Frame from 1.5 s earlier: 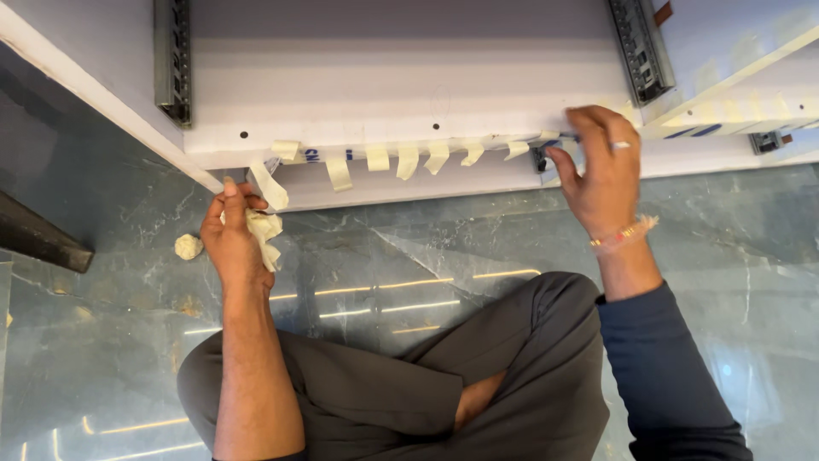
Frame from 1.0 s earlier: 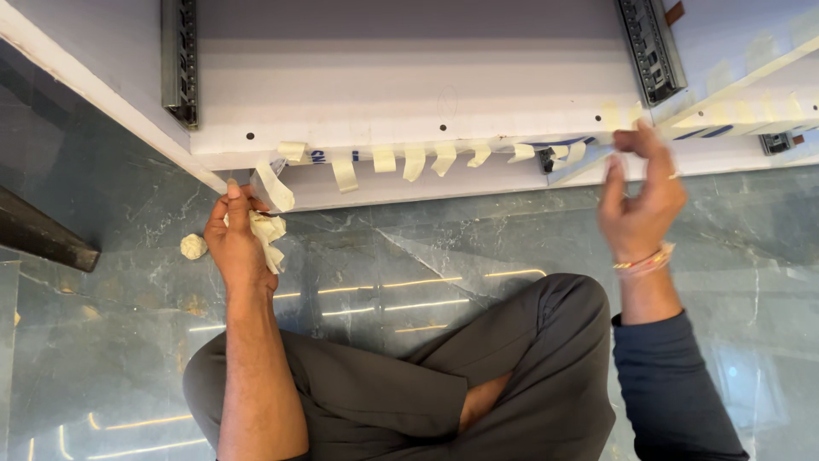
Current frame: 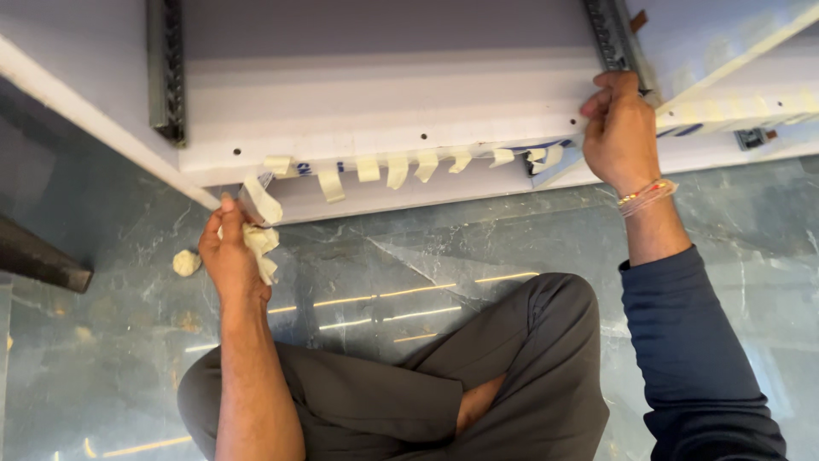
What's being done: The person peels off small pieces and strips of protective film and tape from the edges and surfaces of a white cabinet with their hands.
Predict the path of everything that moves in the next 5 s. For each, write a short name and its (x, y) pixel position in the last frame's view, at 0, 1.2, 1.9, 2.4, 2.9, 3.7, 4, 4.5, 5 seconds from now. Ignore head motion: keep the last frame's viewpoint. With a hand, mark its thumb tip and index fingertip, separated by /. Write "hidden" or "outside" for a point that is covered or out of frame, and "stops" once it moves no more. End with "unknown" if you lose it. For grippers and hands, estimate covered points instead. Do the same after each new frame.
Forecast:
right hand: (603, 116)/(604, 86) (593, 118)/(593, 116) (629, 121)/(627, 91) (626, 114)/(630, 90) (624, 115)/(622, 100) (609, 163)/(609, 166) (609, 176)/(621, 162) (608, 130)/(598, 150) (629, 125)/(609, 145)

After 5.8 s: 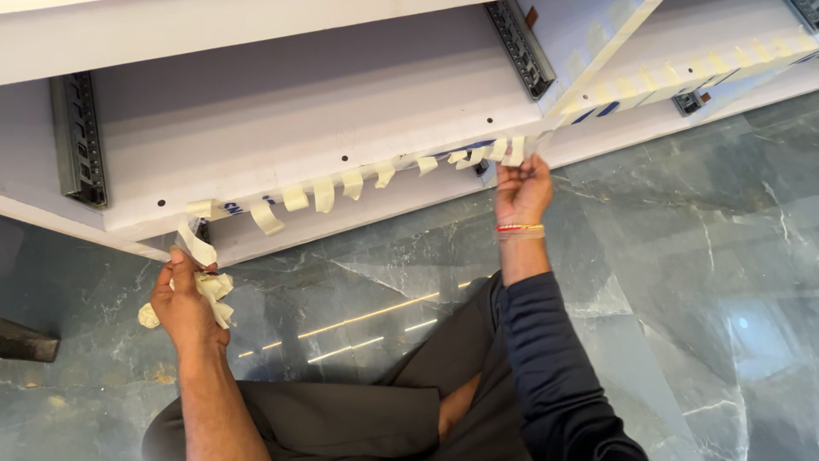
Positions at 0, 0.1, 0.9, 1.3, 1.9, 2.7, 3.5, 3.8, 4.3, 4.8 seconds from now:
crumpled masking tape wad: (215, 295) (216, 293) (278, 308) (435, 209) (380, 218) (184, 276) (210, 257) (213, 244) (215, 247) (228, 269)
blue-printed film strip with tape tabs: (338, 183) (339, 180) (343, 181) (350, 171) (353, 184) (265, 236) (273, 214) (274, 207) (274, 211) (259, 198)
left hand: (176, 251)/(197, 256) (177, 251)/(198, 255) (271, 256)/(284, 249) (446, 165)/(428, 173) (389, 207)/(383, 210) (223, 241)/(153, 225) (212, 234)/(203, 214) (225, 220)/(201, 194) (221, 222)/(214, 215) (241, 252)/(233, 243)
right hand: (528, 159)/(523, 161) (511, 164)/(501, 165) (506, 149)/(499, 162) (464, 180)/(469, 192) (424, 190)/(444, 185) (293, 197)/(291, 196) (296, 221)/(299, 227) (301, 221)/(300, 228) (288, 260)/(314, 225) (243, 214)/(262, 232)

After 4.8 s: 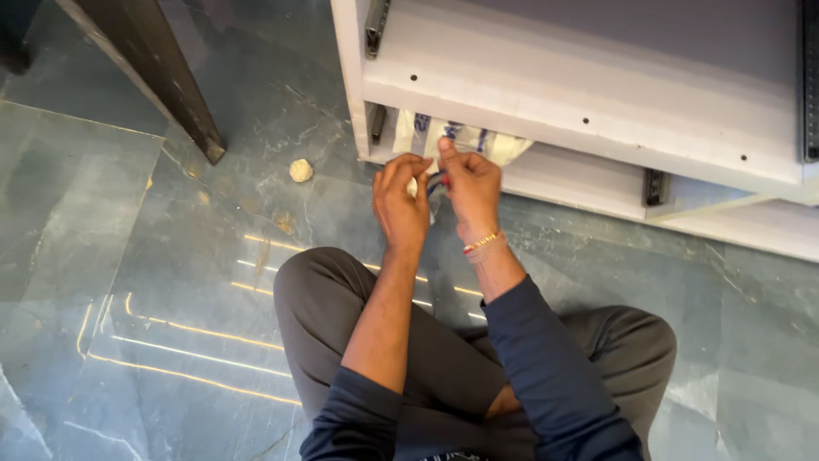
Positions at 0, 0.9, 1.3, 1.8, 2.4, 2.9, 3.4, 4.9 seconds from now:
crumpled masking tape wad: (412, 187) (508, 164) (485, 177) (512, 174) (471, 150) (522, 261) (518, 306) (278, 165)
blue-printed film strip with tape tabs: (461, 138) (564, 183) (542, 189) (541, 182) (495, 188) (541, 241) (534, 314) (274, 159)
left hand: (429, 177)/(429, 167) (482, 132)/(495, 123) (459, 142)/(461, 142) (504, 152)/(503, 141) (486, 133)/(477, 120) (530, 256)/(537, 232) (500, 276)/(505, 256) (237, 122)/(275, 151)
right hand: (444, 146)/(445, 169) (573, 177)/(572, 187) (538, 207)/(535, 221) (530, 203)/(540, 209) (529, 194)/(534, 190) (536, 255)/(535, 249) (508, 319)/(545, 281) (344, 131)/(375, 103)

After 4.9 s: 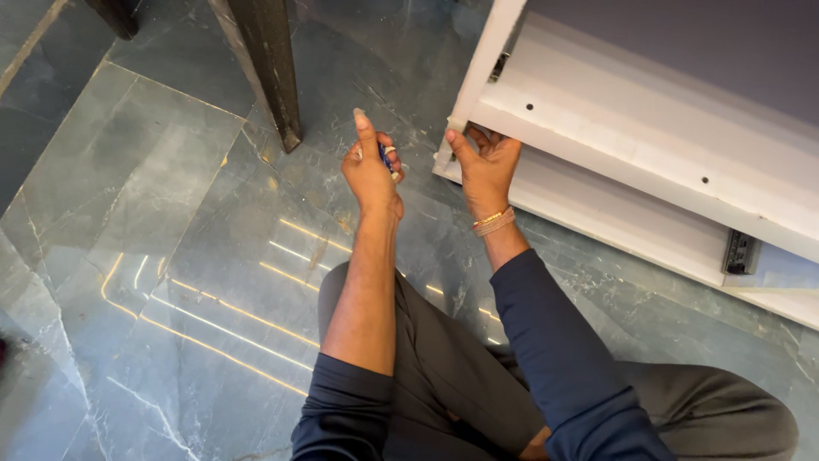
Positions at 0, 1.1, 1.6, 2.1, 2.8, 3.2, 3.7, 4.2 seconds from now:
crumpled masking tape wad: (388, 160) (408, 157) (408, 159) (409, 154) (415, 143) (402, 143) (407, 143) (385, 147)
blue-printed film strip with tape tabs: (385, 154) (406, 152) (405, 153) (404, 147) hidden hidden (416, 141) (400, 138)
short masking tape strip: (454, 125) (454, 125) (454, 125) (454, 125) (454, 125) (478, 135) (430, 172) (408, 149)
left hand: (360, 112)/(386, 145) (383, 119)/(409, 141) (380, 117)/(406, 139) (380, 117)/(406, 136) (446, 133)/(427, 125) (415, 121)/(405, 125) (376, 113)/(409, 116) (394, 122)/(403, 126)
right hand: (451, 134)/(486, 111) (483, 129)/(486, 121) (485, 131)/(489, 117) (479, 141)/(489, 134) (421, 194)/(420, 165) (489, 151)/(491, 134) (460, 174)/(457, 182) (466, 150)/(470, 136)

